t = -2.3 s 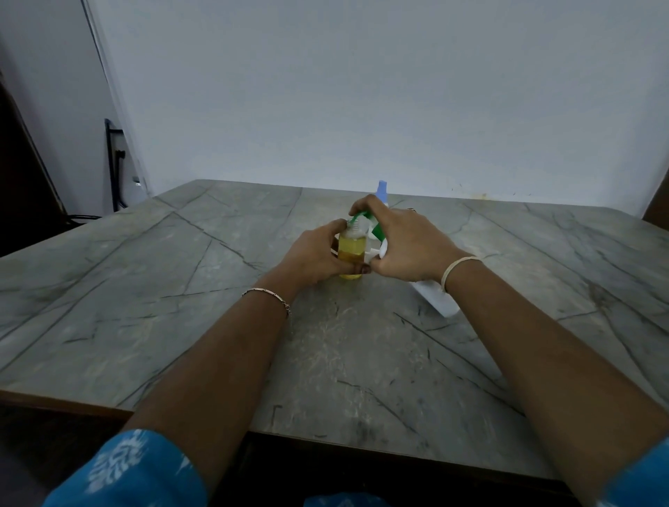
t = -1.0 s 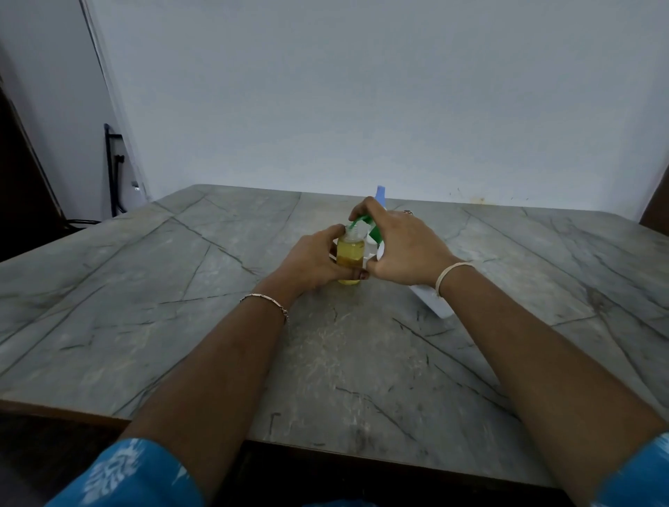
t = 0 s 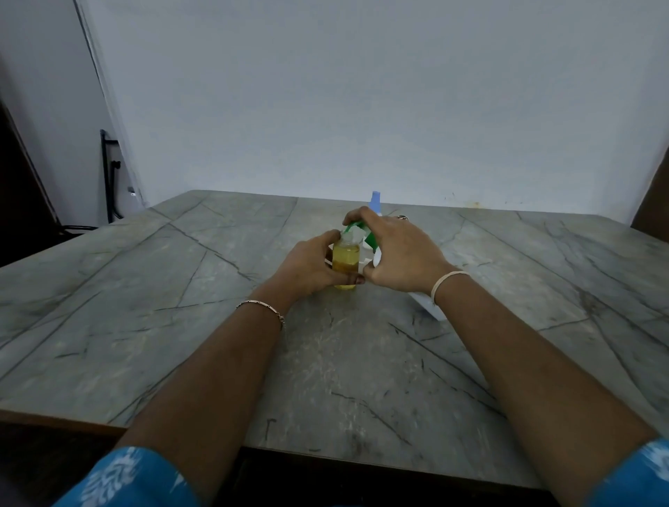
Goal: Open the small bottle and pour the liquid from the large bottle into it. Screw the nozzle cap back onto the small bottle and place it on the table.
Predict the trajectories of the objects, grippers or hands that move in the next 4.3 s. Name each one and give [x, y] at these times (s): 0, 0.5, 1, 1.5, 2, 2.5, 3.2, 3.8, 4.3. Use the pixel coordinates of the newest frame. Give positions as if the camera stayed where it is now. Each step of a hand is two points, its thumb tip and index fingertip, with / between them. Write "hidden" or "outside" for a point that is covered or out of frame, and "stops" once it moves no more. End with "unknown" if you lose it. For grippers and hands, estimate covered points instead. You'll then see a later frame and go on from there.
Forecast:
white and green pump bottle: [399, 273] [399, 272] [408, 258] [432, 242] [443, 242] stops
white spray nozzle cap: hidden hidden [374, 267] [374, 267] [374, 267] [374, 267] [372, 236] [371, 208] [379, 166]
left hand: [364, 279]/[345, 239] [364, 279]/[345, 242] [364, 283]/[349, 236] [366, 280]/[347, 247] [364, 281]/[346, 244] [364, 283]/[346, 250] stops
right hand: [359, 266]/[348, 222] [359, 263]/[347, 217] [371, 252]/[377, 183] [403, 206]/[419, 185] [429, 207]/[447, 190] [434, 208]/[495, 182] [357, 269]/[358, 255] [353, 220]/[366, 201] [354, 169]/[362, 168]

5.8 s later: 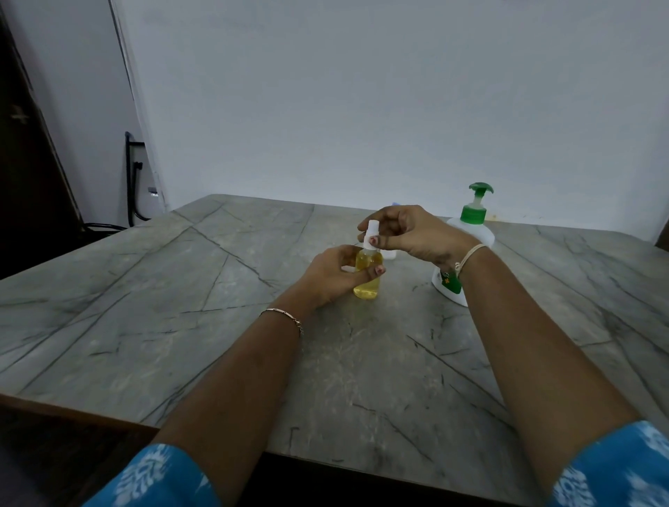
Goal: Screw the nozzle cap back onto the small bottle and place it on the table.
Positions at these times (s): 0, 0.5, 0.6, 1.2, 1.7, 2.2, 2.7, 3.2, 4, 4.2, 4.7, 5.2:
left hand: [382, 268]/[368, 253] [385, 268]/[369, 247] [384, 268]/[371, 248] [385, 269]/[373, 249] [385, 270]/[372, 248] [386, 270]/[371, 247] [382, 279]/[370, 261] [386, 274]/[361, 251] [380, 279]/[368, 261] [373, 282]/[367, 264] [384, 279]/[364, 259] [381, 275]/[361, 256]
right hand: [369, 244]/[362, 230] [356, 225]/[357, 221] [365, 219]/[356, 222] [373, 244]/[367, 227] [364, 245]/[366, 231] [370, 246]/[367, 230] [369, 245]/[365, 232] stops

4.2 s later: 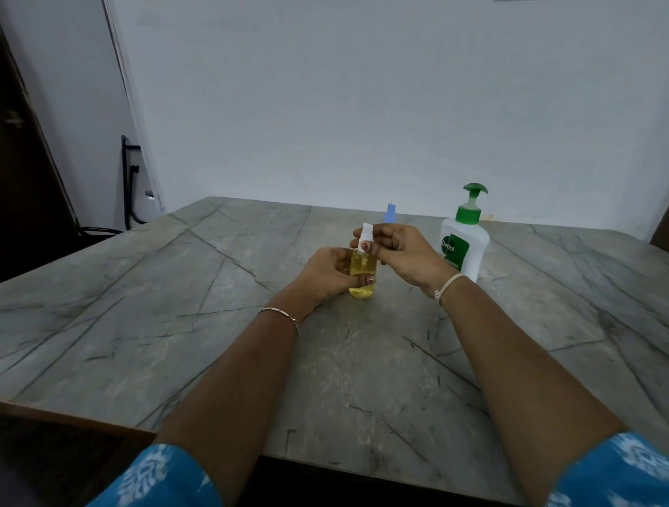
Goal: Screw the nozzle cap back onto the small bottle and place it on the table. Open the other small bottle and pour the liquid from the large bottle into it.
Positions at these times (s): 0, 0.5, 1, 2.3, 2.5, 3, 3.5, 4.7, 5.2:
small bottle of yellow liquid: [363, 273] [363, 273] [360, 271] hidden hidden hidden [318, 257] stops
white spray nozzle cap: [366, 236] [367, 234] [363, 234] [319, 223] stops
blue spray nozzle cap: [390, 213] [390, 213] [390, 213] [390, 213] [390, 213] [386, 209] [377, 231] [387, 239] [384, 246]
left hand: [369, 282]/[363, 264] [380, 280]/[360, 260] [377, 276]/[357, 257] [343, 234]/[304, 200] [357, 231]/[330, 199] [360, 243]/[345, 217] [381, 254]/[354, 224] [397, 298]/[388, 272] [390, 296]/[389, 271]
right hand: [364, 247]/[358, 234] [363, 243]/[360, 230] [361, 243]/[365, 230] [371, 236]/[390, 196] [376, 239]/[393, 197] [377, 239]/[391, 197] [365, 269]/[366, 214] [374, 248]/[375, 246] [348, 215]/[356, 240]

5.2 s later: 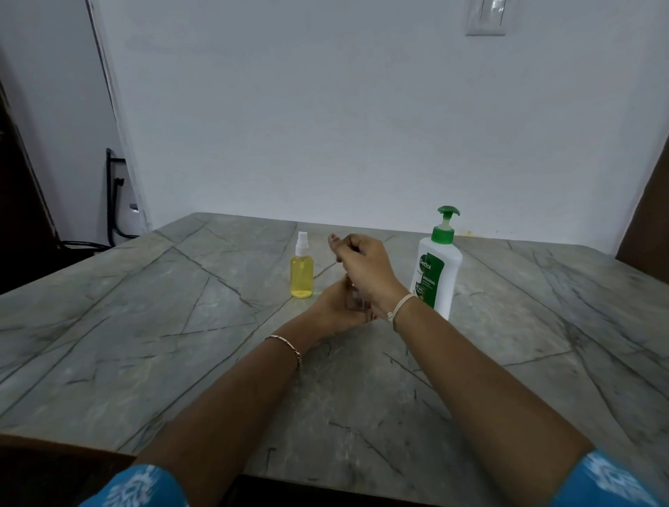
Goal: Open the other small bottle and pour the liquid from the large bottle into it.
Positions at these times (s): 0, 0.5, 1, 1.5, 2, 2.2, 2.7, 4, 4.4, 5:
blue spray nozzle cap: [361, 269] [359, 276] [362, 263] [362, 263] [366, 252] [389, 225] [411, 276] [404, 308] stops
right hand: [329, 236]/[337, 260] [331, 232]/[351, 253] [349, 281]/[352, 258] [346, 276]/[348, 262] [363, 261]/[357, 244] [387, 232]/[376, 205] [402, 272]/[417, 271] [435, 247]/[454, 229] [422, 260]/[428, 245] [408, 275]/[413, 187]

